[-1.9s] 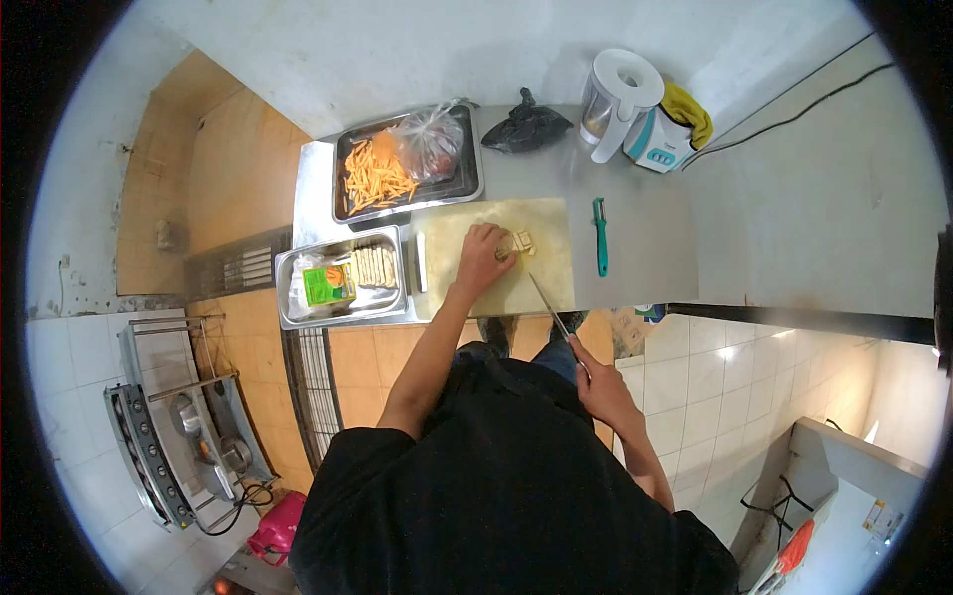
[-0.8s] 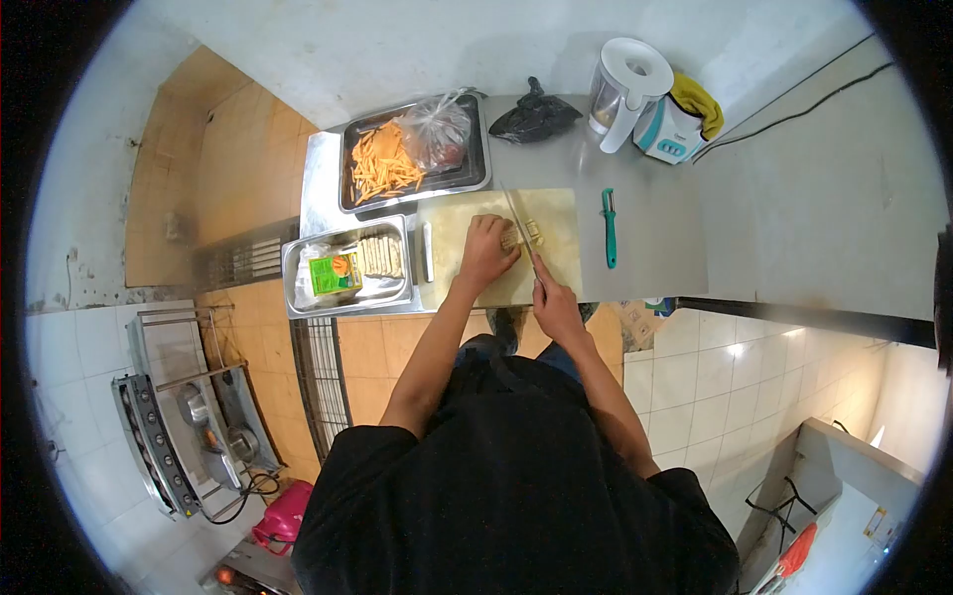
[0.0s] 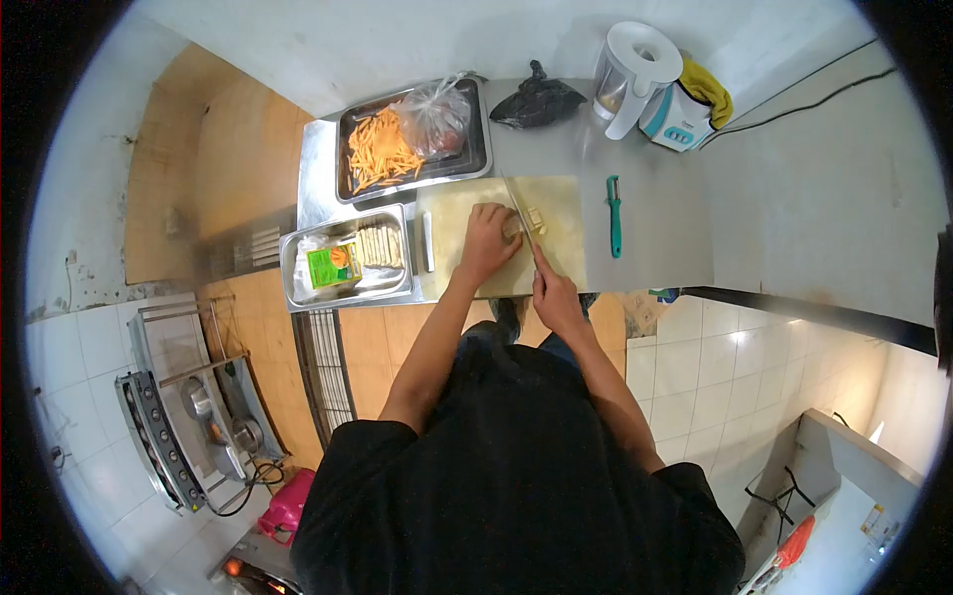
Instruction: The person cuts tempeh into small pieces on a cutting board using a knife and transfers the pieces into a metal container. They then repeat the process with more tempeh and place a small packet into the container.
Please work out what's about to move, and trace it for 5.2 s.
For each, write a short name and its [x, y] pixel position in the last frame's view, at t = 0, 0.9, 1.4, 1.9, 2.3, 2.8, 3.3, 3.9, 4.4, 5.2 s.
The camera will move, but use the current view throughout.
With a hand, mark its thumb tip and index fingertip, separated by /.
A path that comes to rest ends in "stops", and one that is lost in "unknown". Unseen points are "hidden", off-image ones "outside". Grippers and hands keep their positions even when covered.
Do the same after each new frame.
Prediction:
kitchen knife: [529, 234] [544, 271] [563, 298] [534, 243] [524, 238] [524, 235] [522, 234] [522, 233] [523, 235] [552, 293]
right hand: [537, 272]/[537, 235] [557, 316]/[555, 280] [588, 351]/[584, 314] [544, 283]/[546, 245] [534, 274]/[534, 238] [534, 274]/[534, 237] [533, 273]/[532, 237] [534, 275]/[532, 238] [533, 275]/[532, 239] [569, 347]/[567, 309]

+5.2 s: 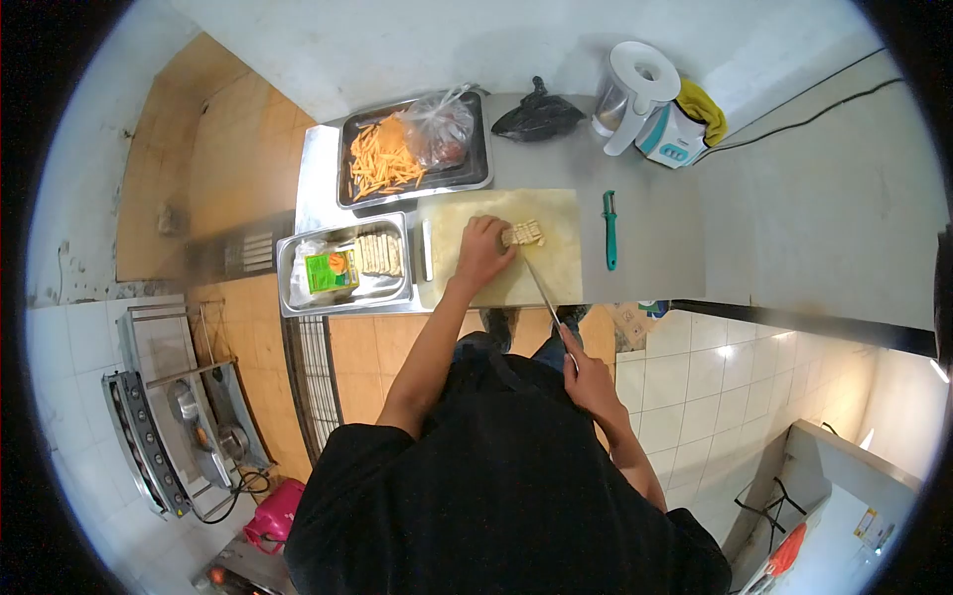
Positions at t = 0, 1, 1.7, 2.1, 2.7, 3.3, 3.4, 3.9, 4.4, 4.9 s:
kitchen knife: [549, 303] [547, 279] [568, 272] [569, 272] [537, 281] [534, 273] [535, 277] [535, 279] [535, 272] [527, 262]
left hand: [512, 244]/[508, 221] [521, 233]/[515, 224] [518, 245]/[514, 241] [519, 243]/[514, 239] [510, 247]/[505, 220] stops
right hand: [566, 356]/[564, 319] [562, 322]/[560, 291] [577, 318]/[579, 286] [576, 320]/[579, 286] [549, 326]/[550, 290] [546, 319]/[547, 285] [548, 320]/[546, 286] [548, 323]/[548, 287] [547, 314]/[545, 279] [537, 307]/[541, 270]

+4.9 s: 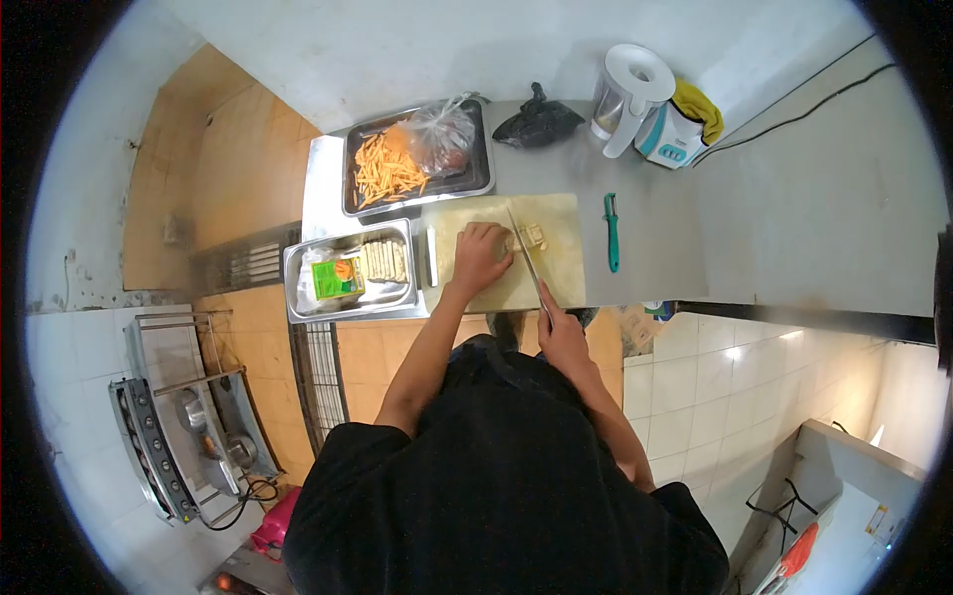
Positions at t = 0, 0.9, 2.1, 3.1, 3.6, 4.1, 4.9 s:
right hand: [541, 310]/[543, 272] [531, 294]/[533, 259] [529, 297]/[531, 259] [560, 330]/[559, 291] [543, 313]/[544, 276] [530, 299]/[530, 264] [526, 299]/[528, 262]

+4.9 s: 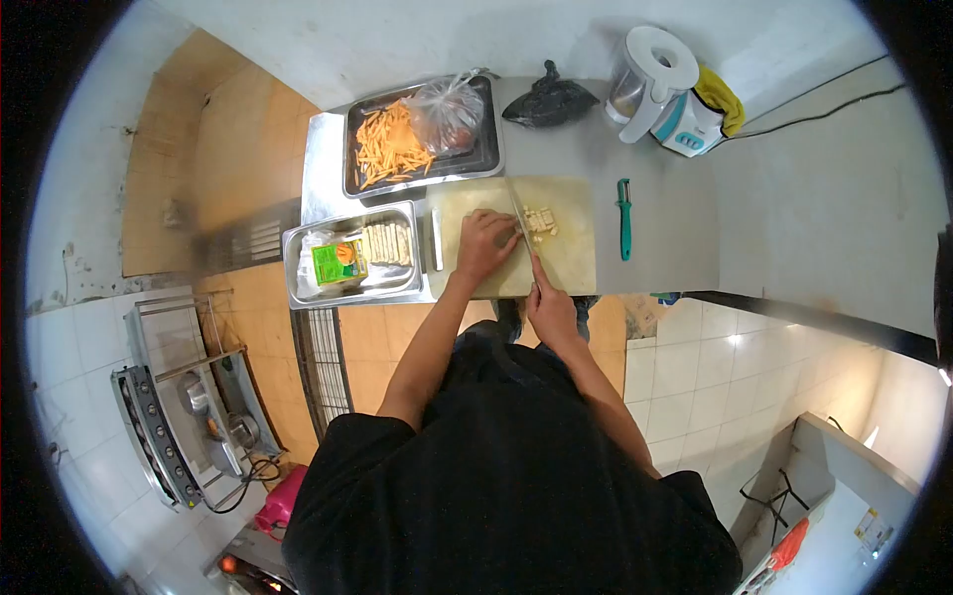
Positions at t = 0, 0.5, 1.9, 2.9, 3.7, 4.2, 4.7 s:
kitchen knife: [529, 238] [539, 260] [593, 231] [531, 234] [471, 241] stops
left hand: [516, 232]/[515, 219] [517, 232]/[515, 219] [496, 214]/[495, 205] [388, 202]/[387, 191] [391, 236]/[366, 220] [393, 223]/[384, 223] [375, 219]/[382, 216]
right hand: [535, 286]/[538, 248] [553, 300]/[554, 263] [603, 267]/[604, 250] [517, 277]/[526, 282] [407, 258]/[415, 232] [393, 259]/[399, 213] [432, 212]/[427, 208]

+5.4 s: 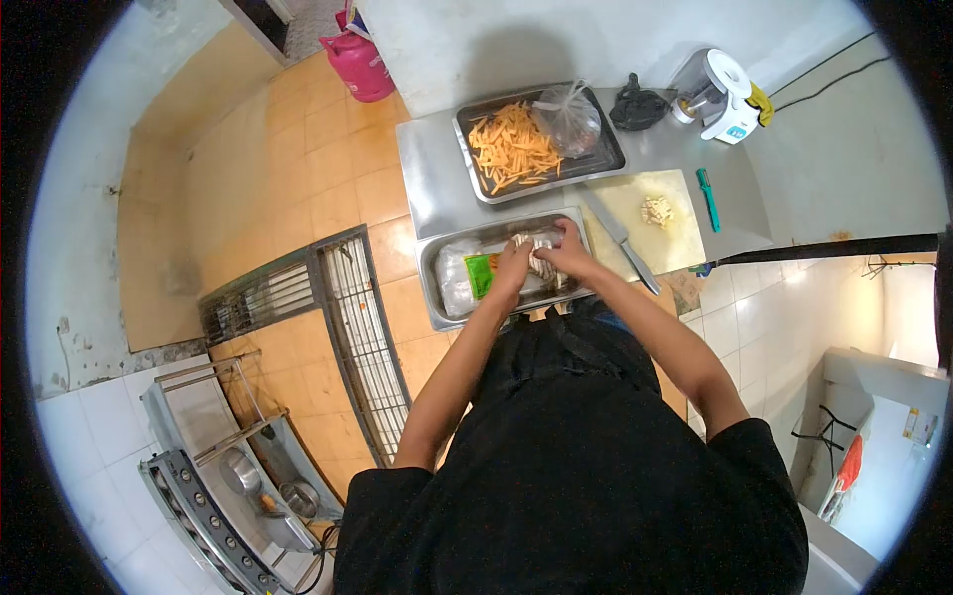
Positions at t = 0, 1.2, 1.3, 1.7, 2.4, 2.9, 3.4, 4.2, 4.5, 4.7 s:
stack of tempeh slices: [542, 254] [533, 246] [539, 244] [612, 242] [684, 215] [679, 183] [676, 196] [672, 178] stops
left hand: [525, 233]/[531, 236] [509, 231]/[513, 231] [538, 239]/[518, 220] [624, 277]/[618, 202] [684, 238]/[669, 191] [654, 236]/[645, 207] [664, 236]/[659, 208] [660, 161]/[658, 167] [659, 160]/[666, 171] [663, 156]/[660, 165]
right hand: [529, 251]/[553, 219] [525, 243]/[533, 227] [539, 238]/[534, 230] [627, 220]/[599, 215] [687, 189]/[670, 198] [672, 192]/[670, 167] [673, 210]/[660, 178] [667, 164]/[660, 163] [672, 163]/[664, 155] [687, 158]/[673, 152]

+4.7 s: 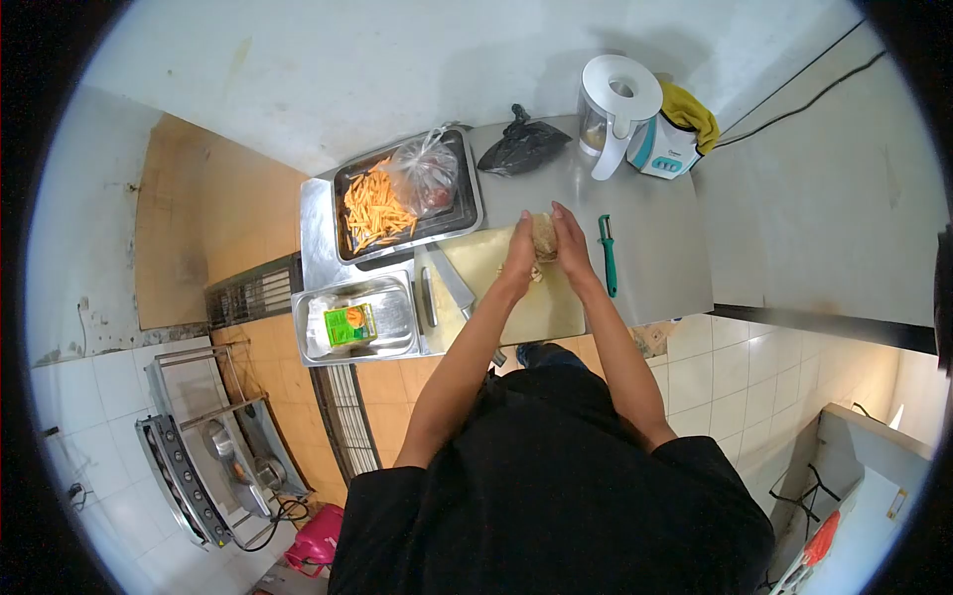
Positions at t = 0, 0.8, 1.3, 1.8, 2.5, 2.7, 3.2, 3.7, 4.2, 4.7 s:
kitchen knife: [463, 297] [463, 297] [463, 297] [463, 297] [463, 297] [463, 297] [463, 297] [463, 297] [463, 297] [575, 327]
green seasoning packet: [348, 324] [348, 324] [373, 315] [412, 265] [662, 217] [649, 213] [615, 254] [595, 265] stops
small clear bag with white contents: [316, 326] [316, 326] [333, 317] [376, 268] [632, 230] [626, 224] [634, 220] stops
left hand: [523, 208]/[540, 214] [321, 320]/[300, 299] [344, 319]/[306, 283] [372, 252]/[378, 237] [439, 273]/[435, 258] [418, 289]/[414, 280] [431, 281]/[432, 272] [346, 286]/[352, 283] [361, 283]/[367, 279] [508, 289]/[505, 255]
right hand: [557, 208]/[553, 199] [362, 313]/[353, 290] [354, 326]/[366, 296] [388, 280]/[408, 246] [642, 221]/[651, 215] [634, 218]/[646, 212] [597, 256]/[639, 228] [513, 304]/[525, 282] [477, 341]/[490, 326] [571, 356]/[580, 361]

